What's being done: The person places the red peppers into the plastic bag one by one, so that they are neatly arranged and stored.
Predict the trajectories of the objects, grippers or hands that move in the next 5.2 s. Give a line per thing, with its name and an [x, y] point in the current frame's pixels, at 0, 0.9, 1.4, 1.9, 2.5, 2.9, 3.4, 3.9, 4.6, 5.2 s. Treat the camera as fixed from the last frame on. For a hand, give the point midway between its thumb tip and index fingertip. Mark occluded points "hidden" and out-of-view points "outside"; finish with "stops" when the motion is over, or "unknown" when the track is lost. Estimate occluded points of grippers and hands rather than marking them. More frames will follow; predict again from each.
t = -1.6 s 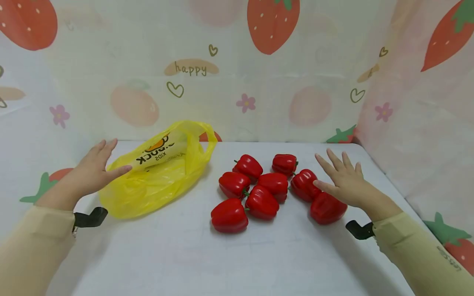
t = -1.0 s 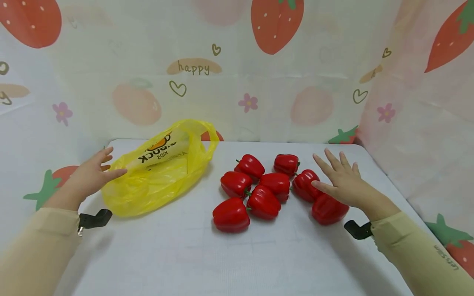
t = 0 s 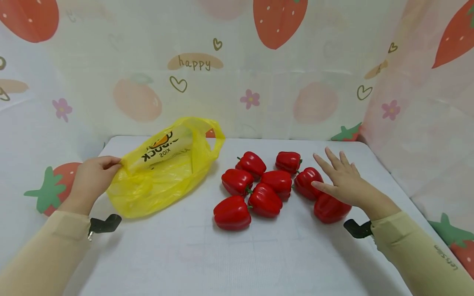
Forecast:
red bell pepper: [332, 207] [332, 207] [332, 207] [333, 205] [332, 206] [330, 208] [331, 205] [327, 187] [256, 155] [182, 155]

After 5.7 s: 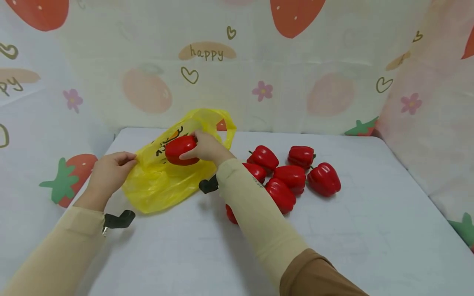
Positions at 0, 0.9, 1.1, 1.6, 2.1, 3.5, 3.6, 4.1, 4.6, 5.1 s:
red bell pepper: [182, 150] [180, 164] stops
right hand: [186, 148] [184, 159] [183, 155] [185, 146] [214, 137] [322, 170] [321, 172] [318, 175] [319, 174] [320, 170]

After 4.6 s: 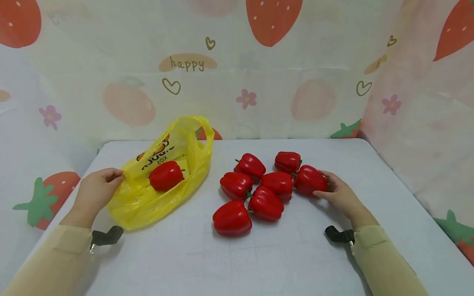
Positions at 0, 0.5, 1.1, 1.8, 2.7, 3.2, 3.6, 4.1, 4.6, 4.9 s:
red bell pepper: [311, 181] [311, 179] [312, 177] [307, 153] [217, 133] [184, 133] [169, 130] [155, 138] [173, 150] [179, 149]
right hand: [307, 179] [308, 175] [309, 173] [305, 151] [221, 131] [190, 131] [176, 128] [165, 134] [180, 145] [186, 145]

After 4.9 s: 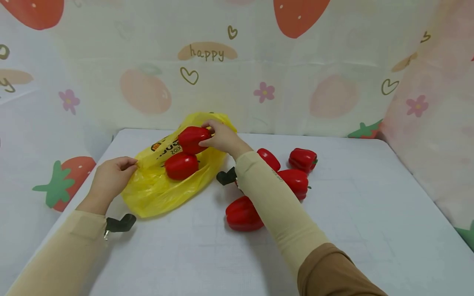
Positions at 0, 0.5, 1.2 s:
red bell pepper: [194, 140] [200, 146] [196, 151]

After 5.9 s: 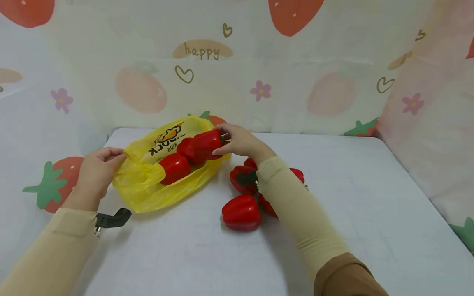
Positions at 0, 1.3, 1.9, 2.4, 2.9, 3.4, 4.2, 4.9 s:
red bell pepper: [208, 146] [198, 163] stops
red bell pepper: [296, 177] [296, 177] [296, 177] [296, 177] [296, 177] [296, 177] [289, 183] [289, 180]
right hand: [211, 142] [202, 158] [208, 145] [237, 137] [269, 138] [286, 155] [284, 173] [286, 177]

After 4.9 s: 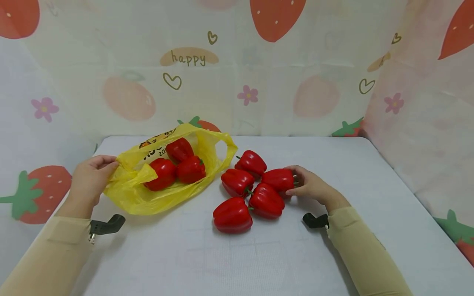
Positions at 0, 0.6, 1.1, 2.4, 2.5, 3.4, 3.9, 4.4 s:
red bell pepper: [278, 181] [279, 164] [238, 147] [153, 182] [155, 186] [163, 193] stops
right hand: [277, 179] [278, 161] [241, 146] [162, 177] [162, 180] [175, 179] [191, 161] [236, 148]

